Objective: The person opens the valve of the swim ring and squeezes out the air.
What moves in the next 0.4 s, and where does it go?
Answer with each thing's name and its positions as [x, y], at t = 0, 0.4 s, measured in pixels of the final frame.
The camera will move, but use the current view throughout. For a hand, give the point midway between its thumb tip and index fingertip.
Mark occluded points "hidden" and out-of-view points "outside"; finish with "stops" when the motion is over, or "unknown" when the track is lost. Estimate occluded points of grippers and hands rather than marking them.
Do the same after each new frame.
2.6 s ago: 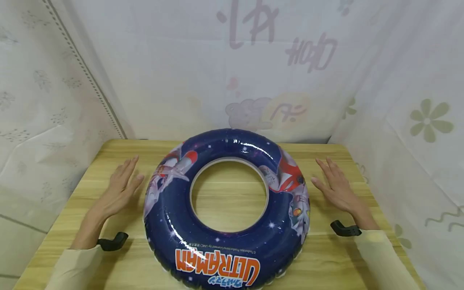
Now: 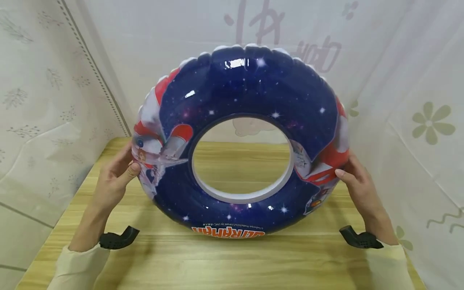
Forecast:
blue and white inflatable swim ring: [241, 145] [251, 128]
right hand: [334, 155] [344, 158]

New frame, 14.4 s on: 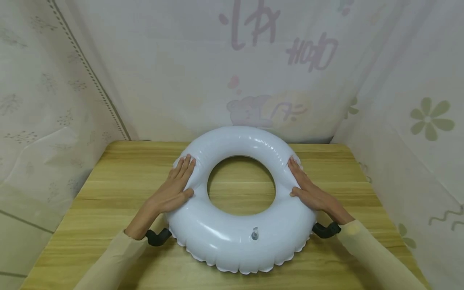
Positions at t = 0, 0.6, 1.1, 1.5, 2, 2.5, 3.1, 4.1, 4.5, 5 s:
left hand: [186, 174] [186, 175] [185, 175] [183, 174] [184, 172] [213, 196] [217, 206] stops
right hand: [286, 175] [285, 176] [284, 176] [283, 176] [286, 172] [265, 194] [258, 204] stops

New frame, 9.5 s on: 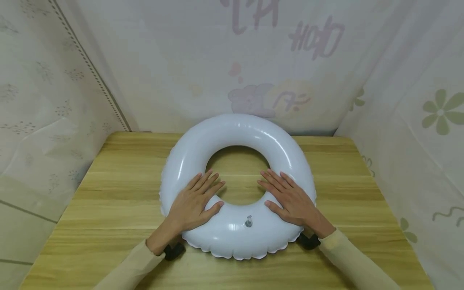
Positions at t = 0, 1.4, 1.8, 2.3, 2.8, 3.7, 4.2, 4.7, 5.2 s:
blue and white inflatable swim ring: [238, 182] [240, 189] stops
left hand: [216, 193] [220, 127] [221, 121] [224, 125] unknown
right hand: [257, 193] [253, 134] [242, 126] stops

